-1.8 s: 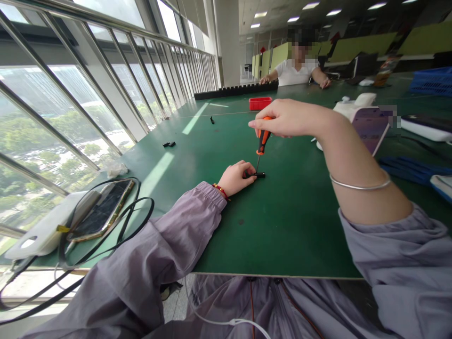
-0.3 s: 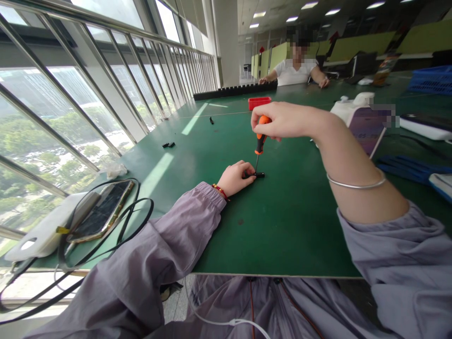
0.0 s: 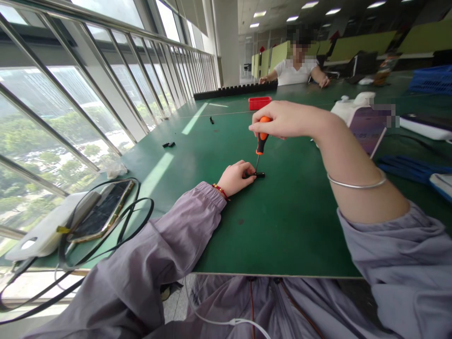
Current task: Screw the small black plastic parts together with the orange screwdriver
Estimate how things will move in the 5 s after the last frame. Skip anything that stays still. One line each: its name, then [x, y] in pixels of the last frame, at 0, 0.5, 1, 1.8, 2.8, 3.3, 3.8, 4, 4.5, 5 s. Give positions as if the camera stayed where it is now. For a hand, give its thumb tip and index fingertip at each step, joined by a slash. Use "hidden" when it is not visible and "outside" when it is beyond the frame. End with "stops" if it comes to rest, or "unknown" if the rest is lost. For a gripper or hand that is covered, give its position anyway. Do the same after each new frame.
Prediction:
orange and black screwdriver: [262, 140] [262, 141] [260, 140] [261, 141] [262, 168] [266, 167] stops
right hand: [250, 131]/[258, 138] [254, 135]/[257, 137] [253, 139]/[255, 136] [255, 138]/[255, 137] [268, 175]/[260, 174] [263, 173]/[261, 168] stops

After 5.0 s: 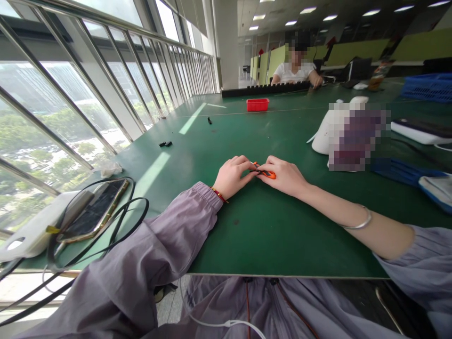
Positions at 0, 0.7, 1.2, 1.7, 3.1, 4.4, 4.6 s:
orange and black screwdriver: [263, 170] [264, 170] [264, 170] [275, 163] [285, 164] stops
small black plastic part: [258, 172] [257, 173] [256, 172] [246, 173] stops
left hand: [256, 173]/[255, 171] [255, 173]/[257, 173] [255, 175]/[256, 171] [245, 175]/[245, 174] stops
right hand: [259, 176]/[257, 172] [259, 175]/[258, 171] [259, 175]/[258, 171] [271, 165]/[272, 162] [281, 162]/[286, 164] [277, 164]/[284, 156] [279, 163]/[283, 160]

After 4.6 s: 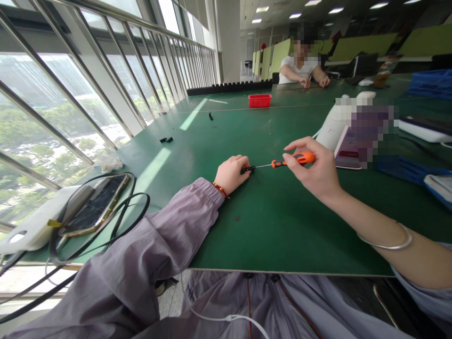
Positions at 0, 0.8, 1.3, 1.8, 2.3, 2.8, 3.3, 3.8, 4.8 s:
orange and black screwdriver: [287, 162] [286, 170] [282, 172] [281, 172] [280, 174] [280, 174] [278, 175] [278, 170] [280, 177]
right hand: [283, 158]/[287, 155] [282, 167]/[284, 173] [277, 172]/[278, 176] [277, 171]/[278, 176] [272, 174]/[276, 160] [271, 173]/[276, 168] [271, 175]/[274, 169] [273, 174]/[276, 164] [271, 176]/[276, 160]

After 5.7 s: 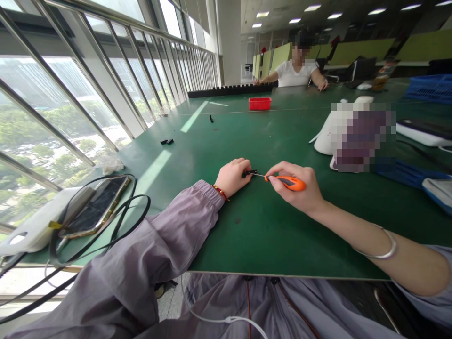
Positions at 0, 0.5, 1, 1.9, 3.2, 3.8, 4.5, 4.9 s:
orange and black screwdriver: [278, 180] [277, 166] [276, 168] [275, 170] [273, 173] [274, 170] [273, 171] [281, 163]
small black plastic part: [249, 172] [253, 169] [263, 171] [266, 172] [265, 175] [262, 180] [260, 177] [258, 183]
left hand: [249, 176]/[249, 175] [249, 173]/[253, 171] [258, 175]/[261, 173] [262, 174]/[265, 174] [259, 176]/[259, 177] [261, 173]/[267, 170] [257, 176]/[258, 175] [260, 187]/[262, 187]
right hand: [269, 179]/[269, 176] [269, 171]/[266, 167] [267, 175]/[264, 171] [267, 176]/[265, 172] [266, 180]/[265, 178] [266, 176]/[265, 174] [265, 176]/[264, 175] [271, 166]/[272, 168]

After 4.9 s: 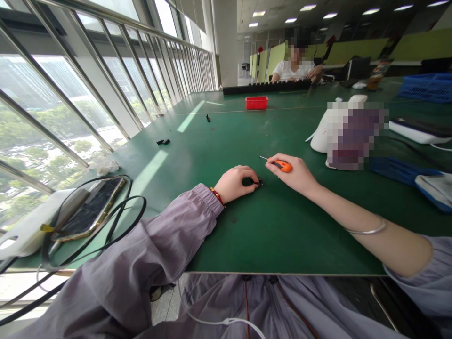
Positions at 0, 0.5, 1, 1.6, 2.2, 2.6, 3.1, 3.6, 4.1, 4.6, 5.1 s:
orange and black screwdriver: [277, 163] [273, 167] [271, 169] [271, 169] [271, 170] [270, 170] [270, 171] [269, 172] [269, 170] [273, 173] [276, 172]
small black plastic part: [254, 183] [183, 153] [162, 164] [158, 165] [158, 164] [158, 165] [159, 165] [224, 169] [242, 167] stops
left hand: [256, 187]/[258, 186] [187, 155]/[186, 153] [166, 166]/[161, 164] [163, 162]/[155, 162] [163, 163]/[156, 164] [162, 163]/[155, 165] [159, 161]/[154, 164] [223, 173]/[223, 171] [243, 168]/[243, 168] stops
right hand: [267, 166]/[268, 168] [264, 175]/[264, 174] [264, 178]/[264, 175] [264, 179]/[264, 176] [264, 179]/[264, 176] [264, 179]/[263, 176] [265, 180]/[263, 177] [264, 182]/[262, 178] [265, 178]/[265, 167] [267, 175]/[274, 174] [267, 172]/[273, 173]

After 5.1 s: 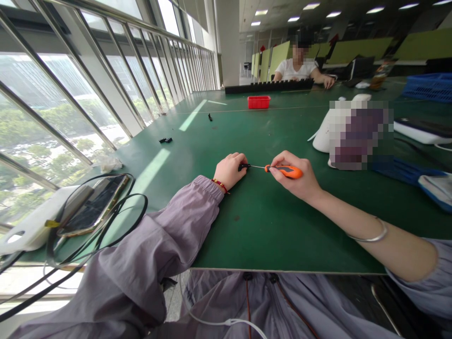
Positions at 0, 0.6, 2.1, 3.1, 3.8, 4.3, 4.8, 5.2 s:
right hand: [270, 170]/[276, 171] [271, 167]/[275, 166] [272, 169]/[276, 153] [270, 170]/[271, 163] [272, 170]/[273, 155] [272, 168]/[275, 153] [271, 171]/[277, 147] [271, 170]/[271, 158]

